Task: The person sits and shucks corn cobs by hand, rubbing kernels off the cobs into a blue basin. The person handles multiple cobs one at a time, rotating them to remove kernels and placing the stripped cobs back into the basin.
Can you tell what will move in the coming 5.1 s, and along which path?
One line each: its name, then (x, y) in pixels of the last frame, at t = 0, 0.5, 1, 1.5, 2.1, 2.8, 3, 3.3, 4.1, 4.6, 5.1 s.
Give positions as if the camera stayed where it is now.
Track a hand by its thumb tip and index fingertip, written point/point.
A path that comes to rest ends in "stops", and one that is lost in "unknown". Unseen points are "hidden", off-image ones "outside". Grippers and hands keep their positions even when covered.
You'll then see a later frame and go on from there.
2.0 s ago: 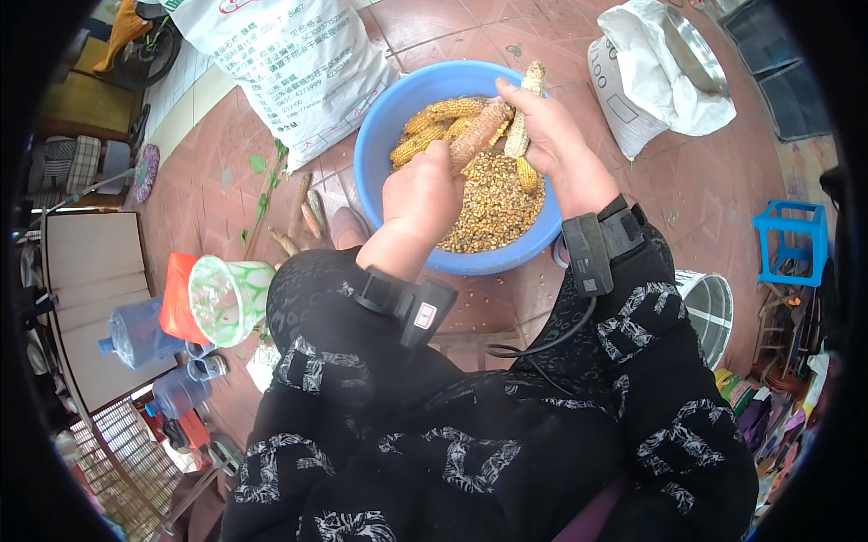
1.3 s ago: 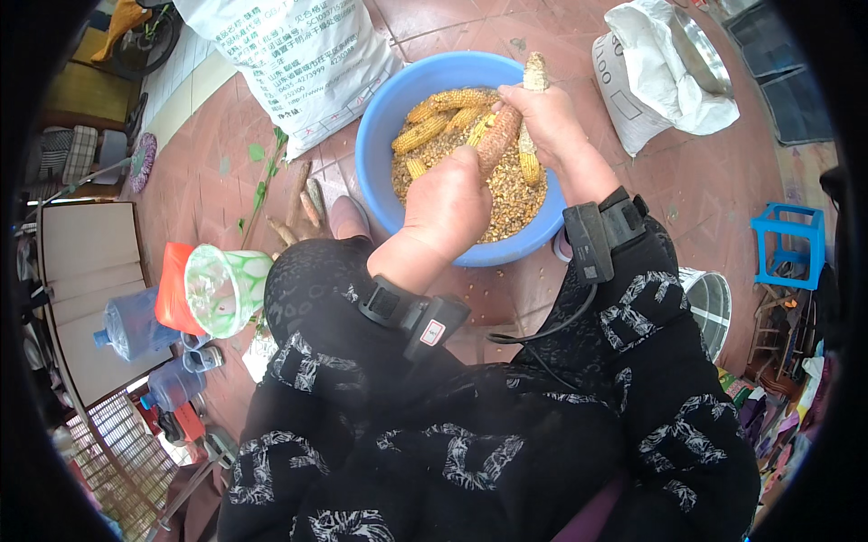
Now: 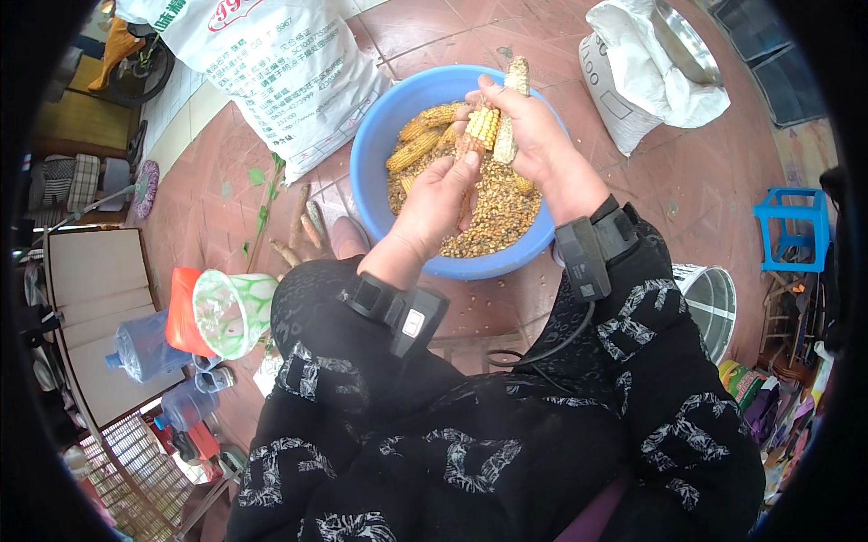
reddish corn cob: (473, 156) (477, 159) (457, 138) (470, 155) (470, 159) (429, 153) (445, 162) (469, 164) (321, 230) stops
pale bare corn cob: (511, 108) (515, 96) (496, 111) (493, 112) (494, 112) (501, 116) (496, 118) (492, 118) (500, 177) (460, 187) (515, 182)
large yellow ear of corn: (523, 180) (523, 180) (523, 180) (523, 180) (523, 180) (523, 180) (523, 180) (523, 180) (523, 180) (523, 180) (499, 142)
left hand: (471, 153)/(478, 177) (467, 147)/(497, 179) (464, 165)/(434, 156) (485, 178)/(461, 177) (487, 181)/(471, 180) (415, 140)/(462, 155) (432, 146)/(469, 168) (464, 157)/(483, 187) (301, 192)/(285, 198) (290, 164)/(278, 159) (311, 180)/(305, 167)
right hand: (486, 79)/(473, 99) (484, 76)/(478, 93) (471, 76)/(462, 99) (459, 104)/(462, 119) (460, 110)/(465, 127) (475, 81)/(462, 107) (474, 82)/(456, 107) (465, 94)/(460, 116) (488, 193)/(503, 186) (452, 197)/(462, 194) (509, 188)/(522, 190)

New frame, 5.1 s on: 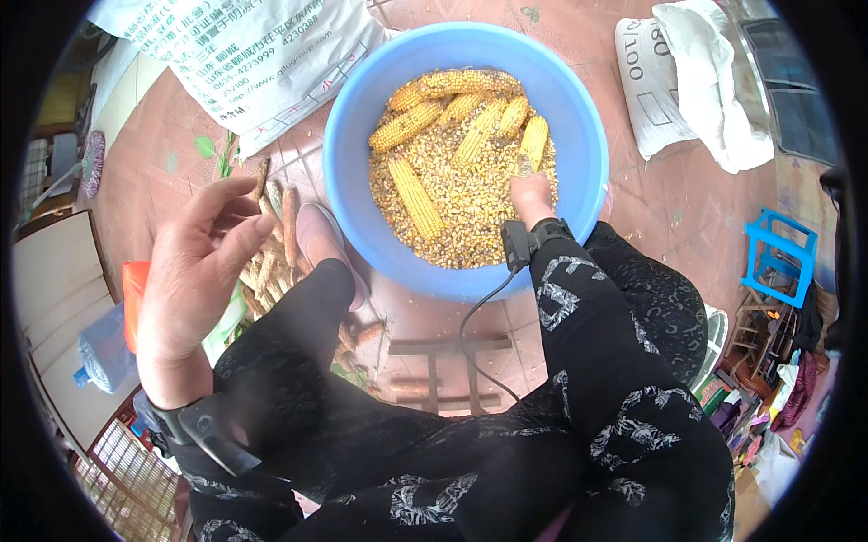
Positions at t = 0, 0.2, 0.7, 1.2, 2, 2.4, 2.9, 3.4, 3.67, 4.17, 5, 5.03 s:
pale bare corn cob: (522, 172) (496, 194) (594, 247) (634, 233) (551, 178) (548, 191) (533, 165) (543, 183) (528, 156) (545, 168) (548, 165) (554, 166)
large yellow ear of corn: (533, 144) (518, 164) (539, 363) (556, 463) (505, 363) (502, 362) (502, 345) (508, 339) (505, 332) (509, 313) (498, 302) (499, 305)
left hand: (268, 222)/(258, 187) (310, 226)/(294, 184) (460, 249)/(500, 202) (548, 373)/(544, 325) (526, 307)/(505, 262) (518, 310)/(491, 256) (516, 290)/(486, 246) (509, 296)/(474, 250) (507, 282)/(472, 240) (502, 288)/(473, 249) (516, 265)/(481, 219) (518, 263)/(486, 216)
right hand: (515, 180)/(528, 182) (495, 173)/(498, 178) (555, 252)/(531, 248) (641, 192)/(573, 183) (505, 168)/(501, 183) (501, 172)/(495, 189) (495, 178)/(494, 163) (501, 164)/(493, 177) (490, 177)/(486, 168) (503, 161)/(496, 155) (511, 144)/(505, 136) (516, 145)/(506, 135)

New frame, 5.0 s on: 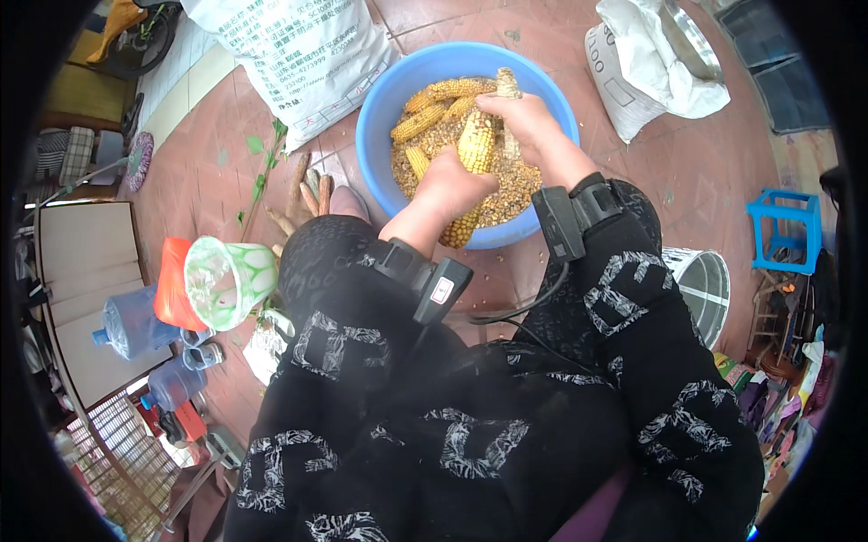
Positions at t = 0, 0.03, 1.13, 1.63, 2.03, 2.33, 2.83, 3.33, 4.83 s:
pale bare corn cob: (509, 112) (511, 112) (530, 138) (532, 123) (522, 125) (515, 136) (527, 117) (516, 130) (551, 95)
large yellow ear of corn: (469, 173) (469, 173) (498, 147) (503, 151) (499, 159) (495, 171) (506, 151) (495, 168) (497, 151)
left hand: (494, 181)/(468, 160) (495, 179)/(471, 156) (451, 85)/(476, 86) (449, 64)/(480, 72) (452, 66)/(469, 79) (460, 78)/(475, 88) (444, 61)/(474, 72) (461, 75)/(471, 86) (507, 180)/(510, 164)
right hand: (478, 99)/(477, 99) (480, 97)/(477, 97) (500, 134)/(485, 125) (516, 130)/(475, 136) (509, 138)/(470, 143) (495, 150)/(465, 137) (517, 139)/(473, 137) (493, 152)/(467, 132) (543, 54)/(526, 75)

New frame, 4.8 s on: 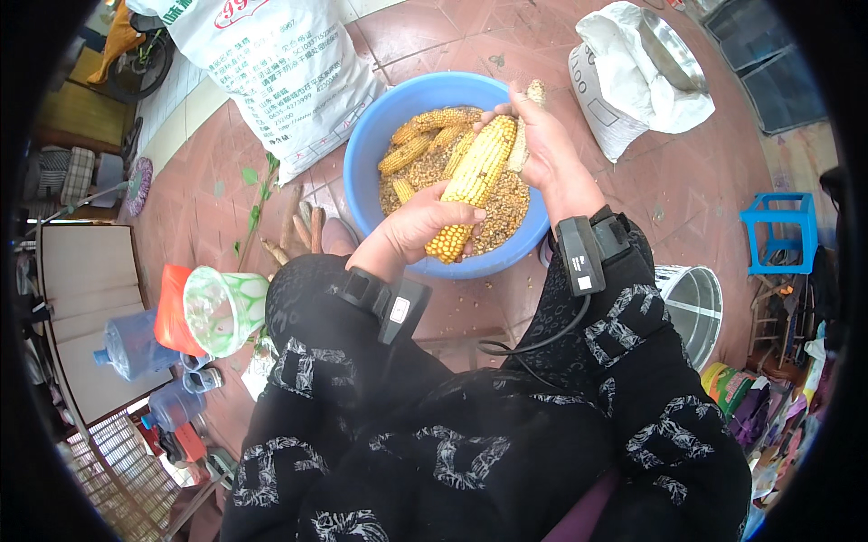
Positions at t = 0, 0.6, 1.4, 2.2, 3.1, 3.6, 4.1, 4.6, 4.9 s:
pale bare corn cob: (525, 126) (522, 114) (511, 129) (521, 123) (526, 109) (516, 126) (522, 128) (513, 128) (503, 135)
large yellow ear of corn: (472, 187) (470, 196) (462, 188) (460, 189) (464, 178) (454, 182) (460, 175) (469, 182) (462, 182)
left hand: (480, 216)/(486, 199) (485, 231)/(478, 205) (467, 222)/(443, 180) (448, 192)/(475, 198) (460, 208)/(440, 163) (441, 183)/(471, 190) (440, 158)/(478, 174) (451, 157)/(498, 188) (447, 148)/(498, 175)
right hand: (515, 85)/(499, 108) (489, 105)/(484, 119) (479, 112)/(478, 128) (507, 82)/(484, 94) (493, 99)/(495, 111) (504, 84)/(478, 99) (505, 87)/(485, 100) (491, 93)/(476, 107) (474, 114)/(464, 121)

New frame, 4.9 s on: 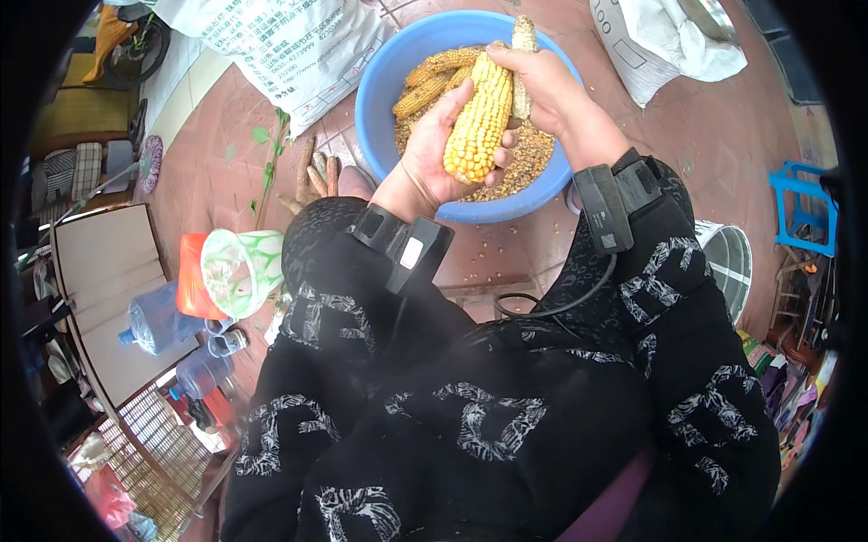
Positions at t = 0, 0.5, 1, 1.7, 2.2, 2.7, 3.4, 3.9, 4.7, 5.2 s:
pale bare corn cob: (522, 68) (525, 64) (539, 49) (511, 58) (515, 56) (520, 68) (520, 77) (511, 76) stops
large yellow ear of corn: (480, 118) (465, 100) (489, 115) (486, 149) (488, 144) stops
left hand: (461, 82)/(519, 110) (440, 69)/(494, 90) (487, 102)/(517, 129) (518, 168)/(512, 156) (519, 163)/(514, 146) (518, 164)/(511, 148) (522, 166)/(515, 148) (513, 159)/(500, 145) (518, 169)/(505, 151) (521, 165)/(510, 151)
right hand: (488, 46)/(479, 55) (494, 39)/(479, 53) (514, 19)/(502, 31) (482, 69)/(484, 63) (487, 67)/(488, 61) (486, 66)/(485, 61) (488, 69)/(487, 65) (479, 67)/(476, 63) stops

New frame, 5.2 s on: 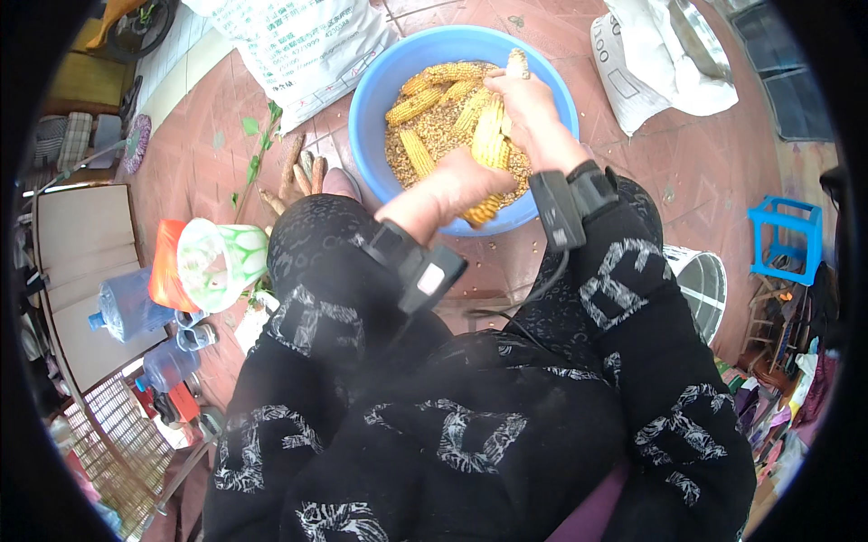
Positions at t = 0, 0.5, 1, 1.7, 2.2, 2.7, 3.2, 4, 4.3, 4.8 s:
pale bare corn cob: (513, 89) (509, 93) (510, 93) (513, 93) (504, 94) (504, 97) (513, 93) (501, 99) (496, 102) (492, 103)
large yellow ear of corn: (486, 157) (480, 153) (481, 153) (472, 152) (465, 149) (466, 153) (468, 141) (476, 151) (461, 146) (464, 146)
left hand: (512, 181)/(501, 167) (509, 176)/(499, 166) (506, 176)/(499, 165) (501, 169)/(498, 163) (496, 167)/(492, 161) (496, 166)/(492, 159) (472, 120)/(492, 131) (462, 128)/(490, 144) (448, 124)/(478, 134) (448, 124)/(479, 137)
right hand: (483, 80)/(484, 75) (479, 79)/(481, 75) (483, 80)/(485, 76) (490, 76)/(491, 73) (478, 83)/(480, 80) (478, 92)/(480, 84) (484, 81)/(485, 74) (477, 93)/(479, 89) (474, 93)/(476, 86) (469, 99)/(471, 85)

